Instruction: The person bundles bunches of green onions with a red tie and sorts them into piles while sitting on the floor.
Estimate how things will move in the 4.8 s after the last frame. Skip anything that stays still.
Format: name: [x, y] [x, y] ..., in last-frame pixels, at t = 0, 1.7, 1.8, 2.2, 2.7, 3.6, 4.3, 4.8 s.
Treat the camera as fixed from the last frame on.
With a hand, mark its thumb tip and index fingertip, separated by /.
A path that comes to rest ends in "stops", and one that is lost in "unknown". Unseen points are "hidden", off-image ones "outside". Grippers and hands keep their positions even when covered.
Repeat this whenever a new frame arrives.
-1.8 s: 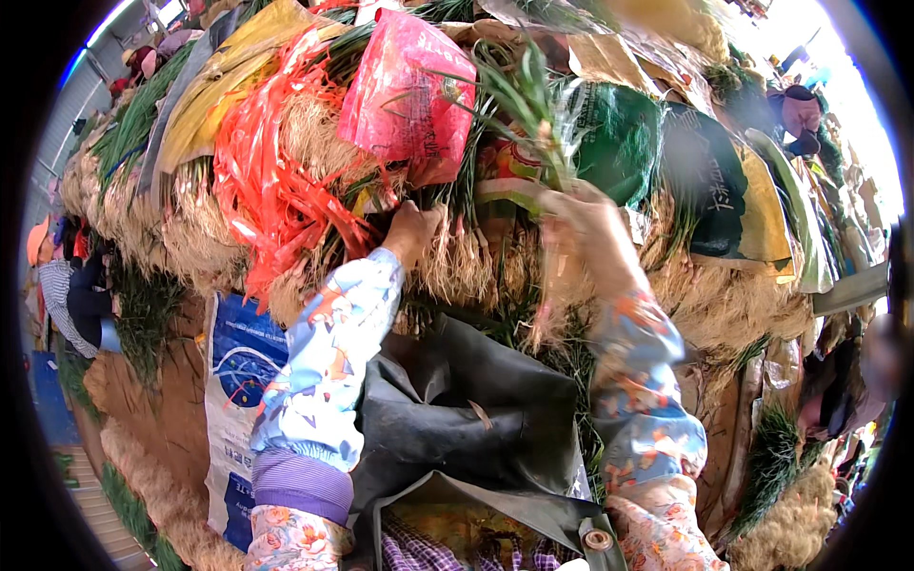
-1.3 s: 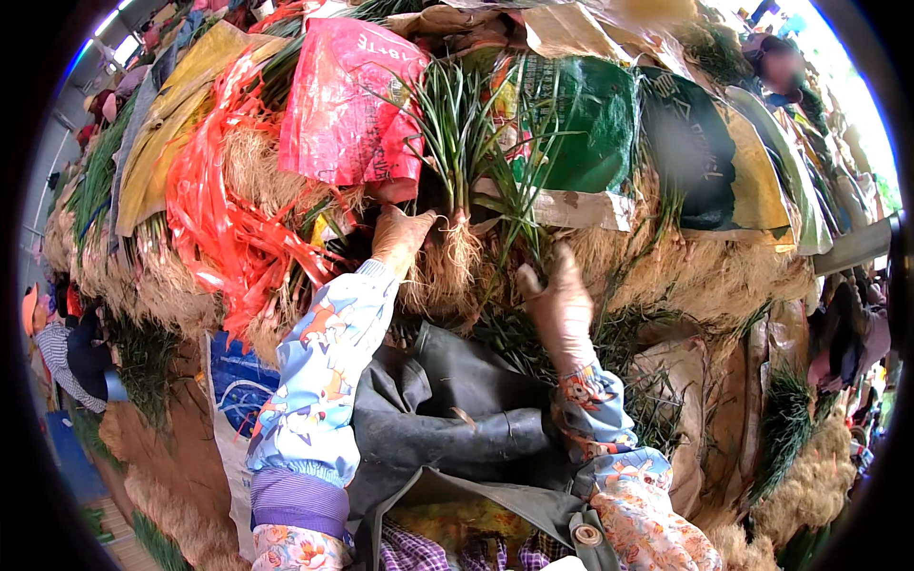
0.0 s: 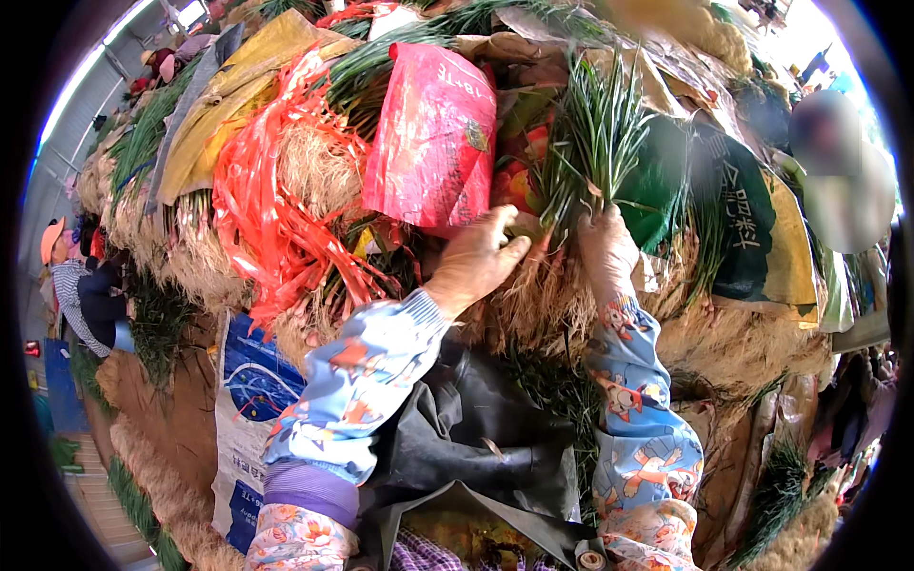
small bunch of green onions: [594, 186] hidden hidden hidden hidden [632, 193] stops
large bundle of green onions: [337, 121] [337, 121] [337, 121] [391, 124] [394, 126] [507, 197] [479, 205] [479, 205]
bunch of red plastic ties: [264, 207] [264, 207] [264, 207] [264, 207] [264, 207] [276, 225] [227, 256] [227, 256]
left hand: [526, 242]/[511, 213] [222, 97]/[227, 90] [302, 43]/[299, 33] [359, 102]/[317, 83] [385, 119]/[376, 116] [322, 143]/[319, 131] [257, 182]/[326, 194] [494, 326]/[498, 334]
right hand: [582, 214]/[603, 214] [670, 192]/[665, 179] [649, 156]/[629, 148] [448, 157]/[446, 172] [441, 118]/[410, 129] [636, 220]/[628, 200] [542, 217]/[554, 223] [494, 290]/[488, 299]

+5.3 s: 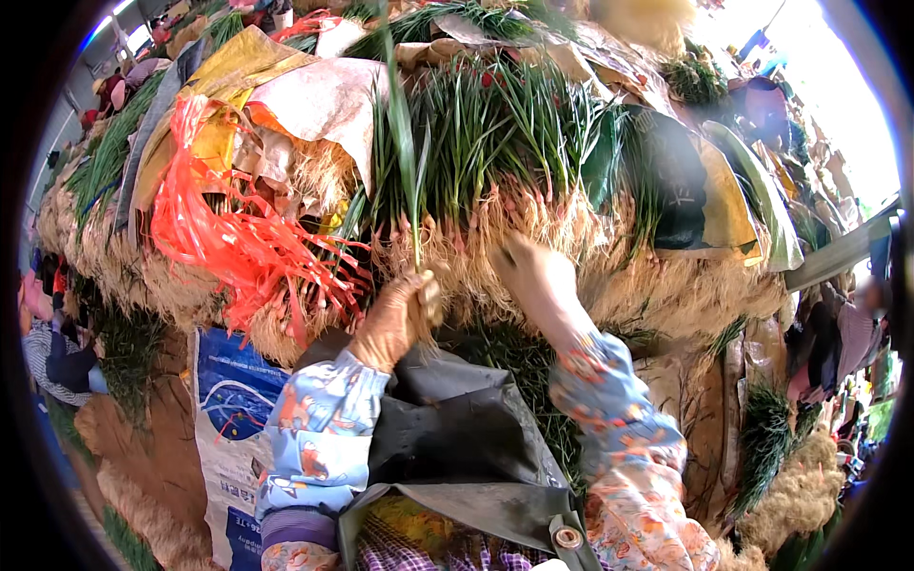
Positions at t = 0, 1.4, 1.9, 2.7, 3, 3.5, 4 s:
bunch of trimmed green onions: [417, 250] [447, 260] [435, 260] [363, 234] [404, 237] [411, 255] [395, 248]
left hand: [422, 269]/[442, 270] [448, 271]/[459, 298] [467, 267]/[481, 268] [373, 230]/[399, 248] [408, 241]/[431, 252] [415, 266]/[425, 288] [418, 247]/[437, 252]
right hand: [491, 262]/[511, 263] [513, 263]/[515, 268] [501, 182]/[516, 193] [516, 265]/[523, 269] [489, 174]/[507, 177] [439, 229]/[413, 241] [487, 257]/[501, 258]

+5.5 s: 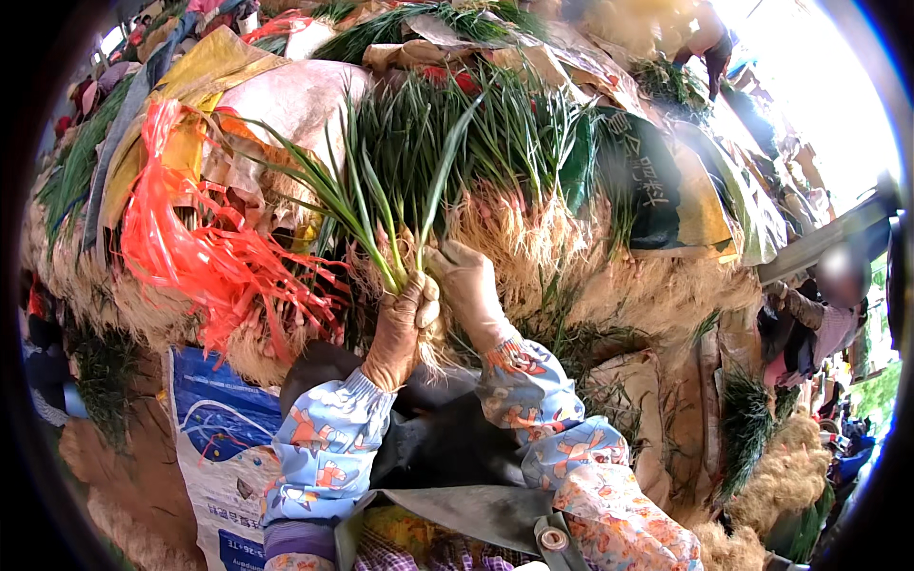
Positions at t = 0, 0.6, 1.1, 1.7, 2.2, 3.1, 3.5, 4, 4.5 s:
bunch of trimmed green onions: [403, 271] [390, 262] [385, 262] [420, 263] [455, 262] [481, 257] [473, 255] [443, 250] [444, 254]
left hand: [421, 273]/[435, 298] [423, 267]/[437, 266] [436, 267]/[455, 262] [458, 263]/[473, 261] [497, 269]/[509, 270] [509, 265]/[519, 280] [484, 263]/[506, 285] [474, 260]/[489, 268] [473, 262]/[488, 264]
right hand: [441, 251]/[448, 259] [449, 187]/[459, 189] [541, 176]/[555, 180] [566, 181]/[585, 182] [590, 180]/[586, 187] [521, 239]/[523, 240] [506, 240]/[490, 257] [528, 291]/[532, 292] [566, 230]/[567, 230]

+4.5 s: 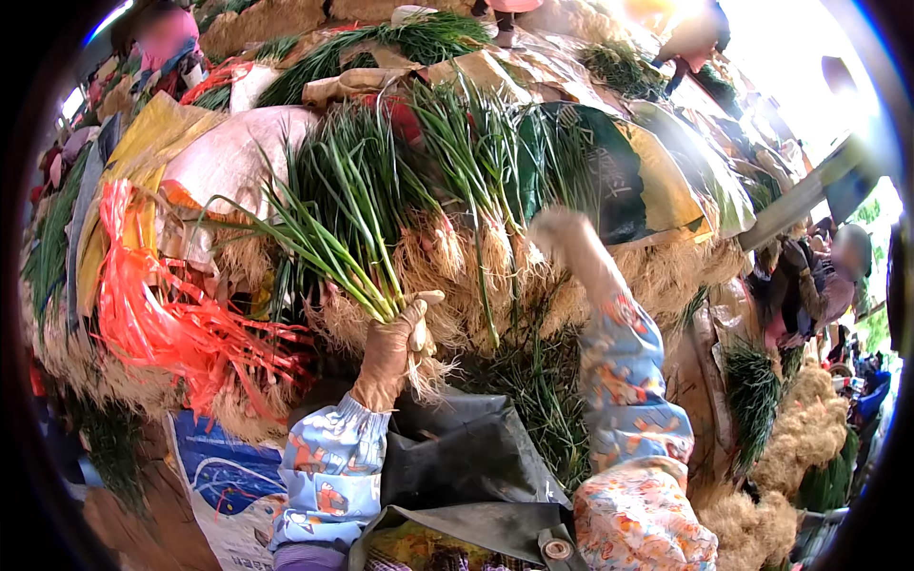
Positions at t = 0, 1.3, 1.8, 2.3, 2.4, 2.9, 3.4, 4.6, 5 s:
bunch of trimmed green onions: [383, 300] [398, 300] [402, 309] [376, 313] [378, 303] [405, 299] stops
left hand: [413, 303]/[430, 300] [433, 301]/[445, 298] [421, 309]/[438, 324] [403, 315]/[420, 323] [412, 307]/[432, 303] [436, 300]/[448, 295] [450, 309]/[460, 321] [438, 308]/[453, 308] [433, 304]/[451, 315]
right hand: [510, 246]/[511, 246] [510, 232]/[503, 215] [484, 261]/[475, 267] [503, 366]/[498, 361] [498, 298]/[504, 296] [473, 295]/[468, 290] [478, 336]/[464, 342] [573, 159]/[568, 169] [504, 303]/[507, 305]

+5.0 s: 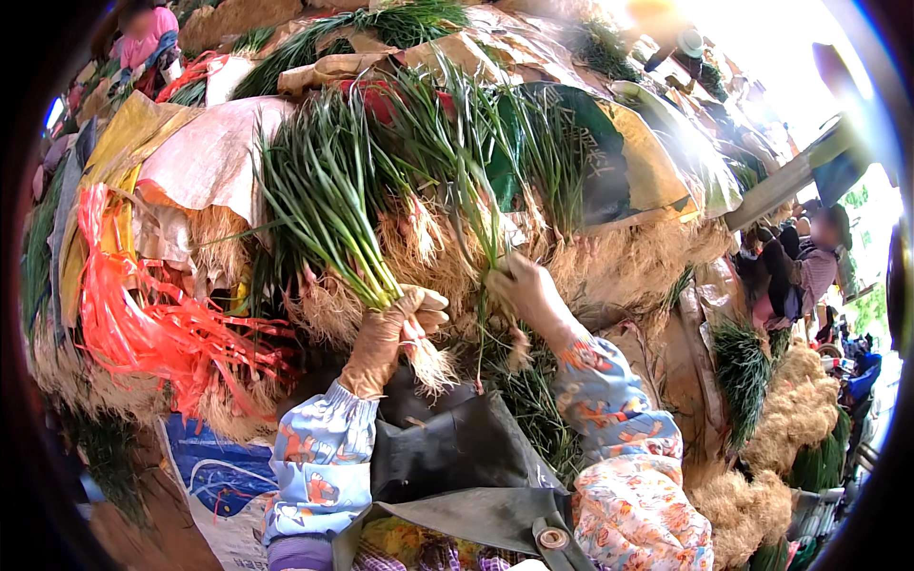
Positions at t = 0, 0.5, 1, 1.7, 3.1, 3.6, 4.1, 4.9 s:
bunch of trimmed green onions: [381, 288] [397, 292] [396, 289] [393, 305] [369, 309] [333, 305] [338, 306] [374, 301]
left hand: [415, 289]/[434, 299] [435, 294]/[452, 295] [428, 291]/[441, 302] [411, 310]/[435, 321] [395, 306]/[417, 305] [359, 294]/[375, 281] [371, 302]/[387, 283] [401, 293]/[423, 304]
right hand: [490, 285]/[493, 287] [509, 175]/[526, 176] [426, 251]/[423, 255] [428, 250]/[413, 266] [394, 271]/[385, 273] [465, 351]/[468, 345] [511, 255]/[512, 258] [407, 276]/[412, 270]

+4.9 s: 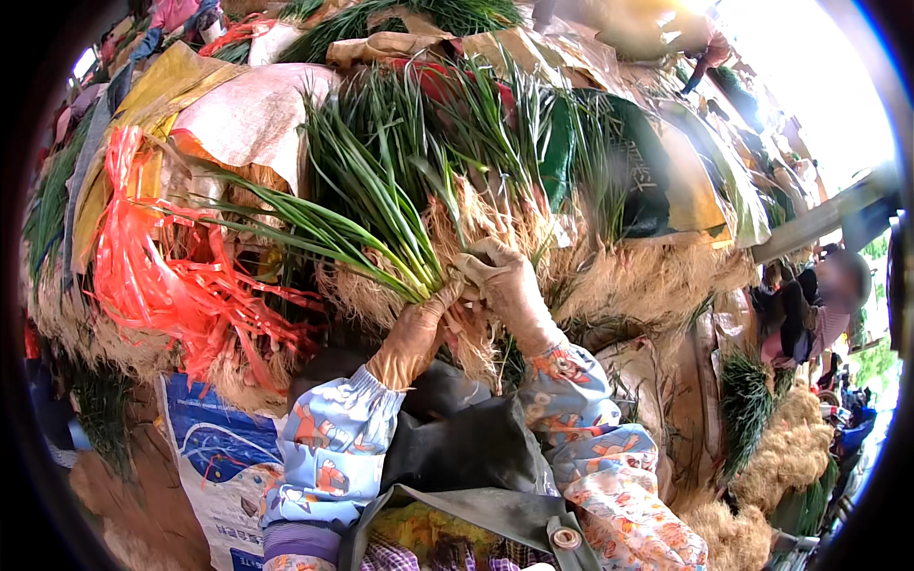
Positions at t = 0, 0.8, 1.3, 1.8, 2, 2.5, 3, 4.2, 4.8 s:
bunch of trimmed green onions: [421, 283] [403, 288] [387, 280] [410, 287] [424, 282] [411, 291] [403, 291] [405, 286] [402, 281]
left hand: [452, 279]/[472, 293] [412, 287]/[424, 310] [409, 276]/[430, 272] [444, 292]/[456, 296] [451, 288]/[461, 302] [443, 291]/[445, 309] [432, 288]/[439, 305] [427, 284]/[431, 309] [408, 285]/[419, 308]
right hand: [458, 262]/[462, 257] [466, 256]/[448, 263] [491, 342]/[492, 341] [490, 227]/[485, 227] [454, 253]/[452, 258] [491, 229]/[483, 231] [502, 215]/[499, 219] [481, 252]/[480, 253] [491, 292]/[493, 293]

